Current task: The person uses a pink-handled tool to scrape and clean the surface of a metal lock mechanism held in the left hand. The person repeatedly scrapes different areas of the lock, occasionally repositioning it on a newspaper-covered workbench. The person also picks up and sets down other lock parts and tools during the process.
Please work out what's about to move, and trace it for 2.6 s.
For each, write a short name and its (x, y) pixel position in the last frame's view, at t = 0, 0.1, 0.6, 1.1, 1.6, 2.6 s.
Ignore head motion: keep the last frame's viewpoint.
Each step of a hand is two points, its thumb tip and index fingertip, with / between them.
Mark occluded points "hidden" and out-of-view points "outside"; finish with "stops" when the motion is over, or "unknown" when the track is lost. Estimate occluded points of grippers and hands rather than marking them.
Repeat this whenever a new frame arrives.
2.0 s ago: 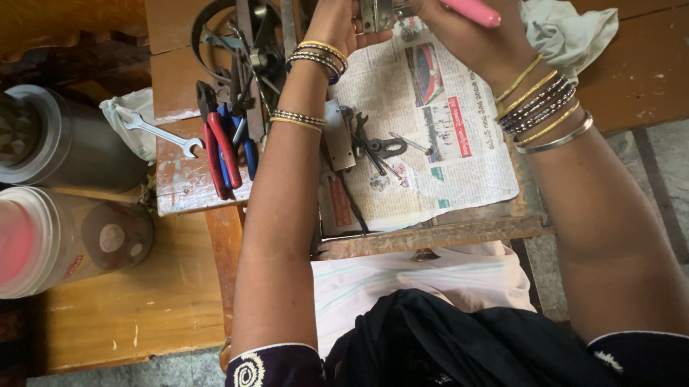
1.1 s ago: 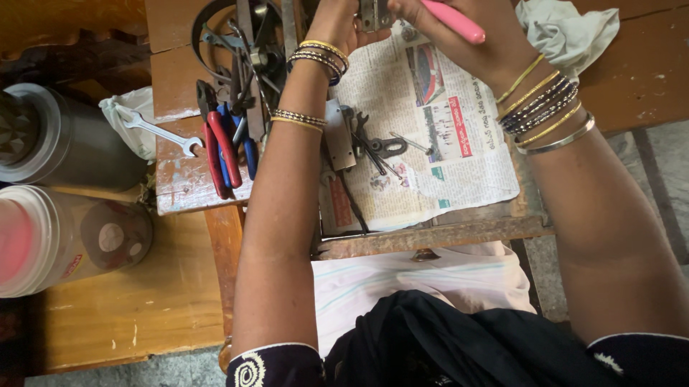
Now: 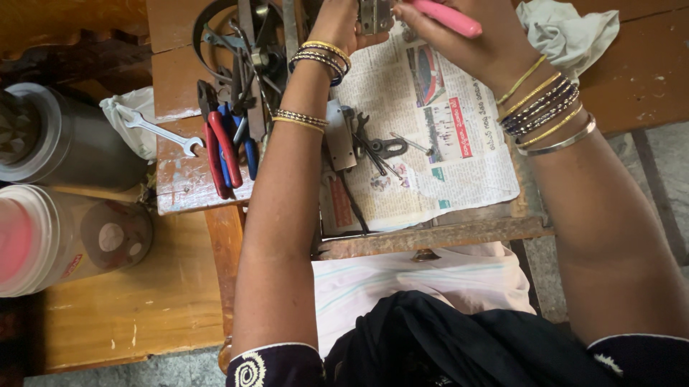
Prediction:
pink-handled brush: (436, 12) (436, 11) (431, 15) (427, 24) (427, 23) (428, 16)
right hand: (412, 19)/(414, 13) (412, 14)/(410, 9) (404, 19)/(406, 12) (397, 34)/(397, 26) (393, 32)/(395, 22) (400, 25)/(396, 26)

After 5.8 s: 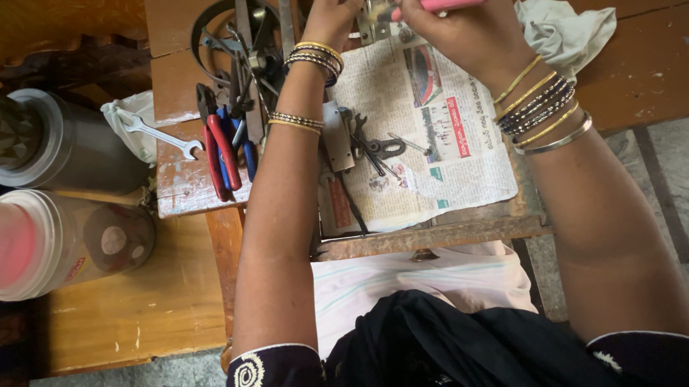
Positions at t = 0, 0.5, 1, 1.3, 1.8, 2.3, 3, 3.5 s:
pink-handled brush: (431, 4) (432, 6) (431, 8) (431, 9) (428, 12) (425, 14) (428, 18) (437, 10)

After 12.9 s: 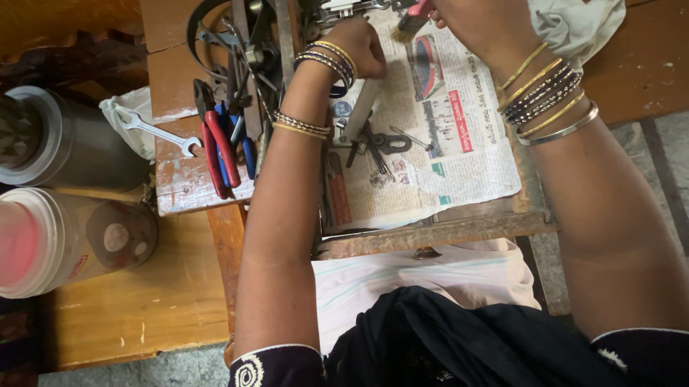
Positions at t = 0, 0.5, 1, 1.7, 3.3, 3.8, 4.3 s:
pink-handled brush: (416, 15) (420, 11) (425, 6) outside (429, 25) (384, 31) (377, 24)
long flat metal cover plate: (363, 105) (384, 52) (398, 48) (420, 41) (364, 41) (359, 25) (354, 8)
left hand: (380, 71)/(375, 62) (384, 7)/(380, 6) unknown

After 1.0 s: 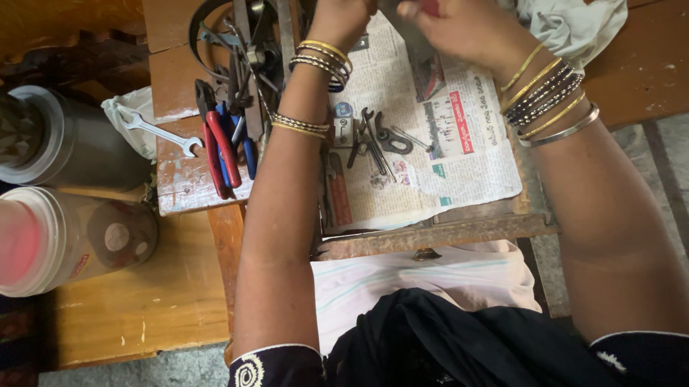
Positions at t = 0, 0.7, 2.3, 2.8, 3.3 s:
pink-handled brush: (426, 6) outside (430, 25) (385, 31) (378, 24)
long flat metal cover plate: (399, 48) (421, 41) (365, 41) (361, 25) (356, 8)
right hand: (409, 13)/(410, 9) outside/(428, 13) outside/(421, 8) (384, 66)/(372, 21) (371, 37)/(386, 14)

